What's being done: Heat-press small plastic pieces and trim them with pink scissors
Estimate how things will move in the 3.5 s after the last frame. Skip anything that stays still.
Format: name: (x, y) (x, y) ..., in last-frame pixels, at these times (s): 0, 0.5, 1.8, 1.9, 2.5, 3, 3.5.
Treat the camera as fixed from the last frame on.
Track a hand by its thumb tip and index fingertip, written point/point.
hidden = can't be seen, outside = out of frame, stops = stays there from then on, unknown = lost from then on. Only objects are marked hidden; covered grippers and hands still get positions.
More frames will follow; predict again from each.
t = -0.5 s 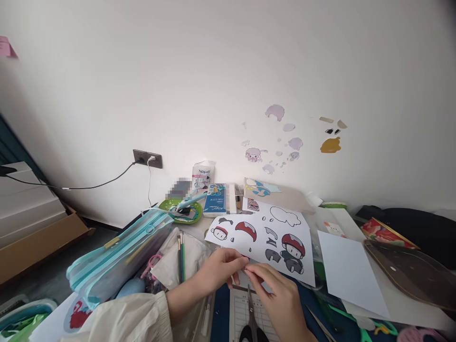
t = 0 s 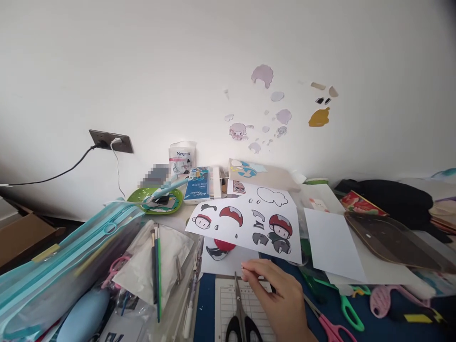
slim black craft knife: hidden hidden hidden hidden (282, 297) (278, 279) (308, 286)
tiny plastic piece: (242, 266) hidden (235, 293) (235, 291) (241, 313) (242, 316) (246, 320)
right hand: (249, 266)/(244, 269) (247, 283)/(241, 292) (251, 308)/(235, 298) (248, 303)/(234, 299) (300, 297)/(307, 312) (275, 290)/(287, 293) (287, 293)/(296, 291)

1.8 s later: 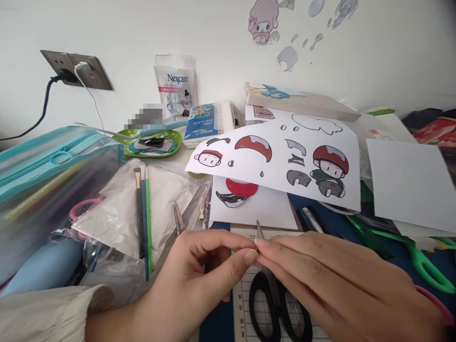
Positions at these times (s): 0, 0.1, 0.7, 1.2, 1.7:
slim black craft knife: hidden hidden (314, 249) (309, 228) (405, 238)
tiny plastic piece: (255, 247) (255, 244) (267, 277) (265, 278) (276, 286)
left hand: (260, 254)/(274, 267) (260, 252)/(271, 274) (280, 280)/(263, 285) (269, 283)/(258, 285) (280, 281)/(268, 286)
right hand: (295, 275)/(255, 254) (287, 267)/(254, 257) (345, 250)/(352, 266) (301, 241)/(317, 245) (349, 248)/(355, 243)

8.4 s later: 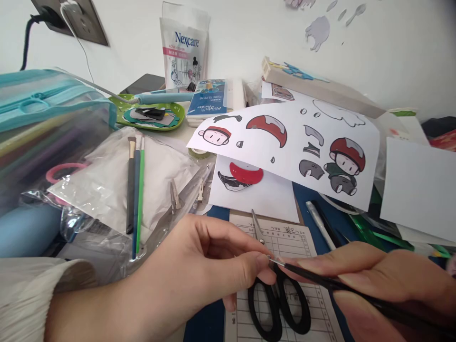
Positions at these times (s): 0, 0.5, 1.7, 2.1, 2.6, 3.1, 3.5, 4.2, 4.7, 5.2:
slim black craft knife: hidden (364, 271) (376, 234) (371, 212) (389, 199) (380, 198) (401, 229) (334, 206) (329, 237) hidden
tiny plastic piece: (272, 259) (271, 261) hidden (304, 167) (300, 168) (299, 167) hidden hidden hidden (313, 284)
left hand: (277, 260)/(282, 267) (279, 262)/(281, 269) (305, 186)/(290, 193) (320, 165)/(304, 172) (302, 166)/(296, 170) (299, 165)/(294, 170) (303, 165)/(291, 171) (286, 158)/(285, 167) (293, 197)/(285, 205) (349, 310)/(310, 293)

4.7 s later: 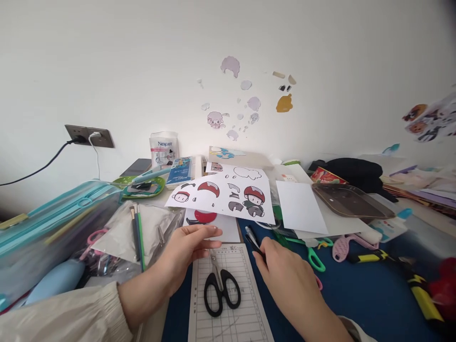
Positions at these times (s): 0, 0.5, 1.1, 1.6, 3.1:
slim black craft knife: (254, 247) hidden hidden hidden (258, 267)
tiny plastic piece: hidden (221, 260) (219, 269) (208, 261) hidden
left hand: (219, 225)/(219, 231) (229, 264)/(226, 270) (223, 267)/(225, 281) (200, 263)/(200, 264) (199, 276)/(205, 275)
right hand: (261, 247)/(267, 263) (227, 256)/(219, 259) (227, 266)/(219, 272) (212, 262)/(208, 272) (270, 251)/(275, 262)

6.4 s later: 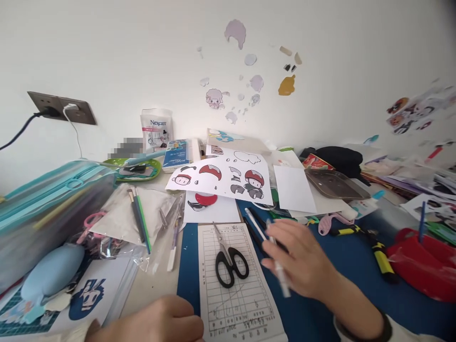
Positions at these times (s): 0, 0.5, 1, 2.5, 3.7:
teal mesh pencil case: (50, 214) (50, 214) (45, 231) (32, 235) outside
silver pen-style knife: (278, 261) (264, 253) stops
right hand: (268, 261)/(264, 257) (291, 247)/(263, 243) unknown

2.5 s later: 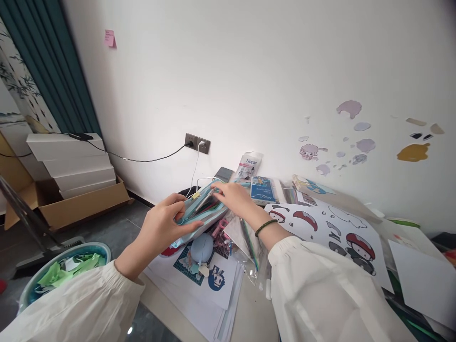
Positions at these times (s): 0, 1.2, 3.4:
teal mesh pencil case: (199, 211) (210, 206) (210, 206)
pen with clear barrel and dark tip: (205, 198) hidden outside
left hand: (199, 220)/(174, 221) (259, 232)/(265, 227) (285, 240)/(291, 230)
right hand: (210, 197)/(211, 190) (374, 302)/(356, 302) outside

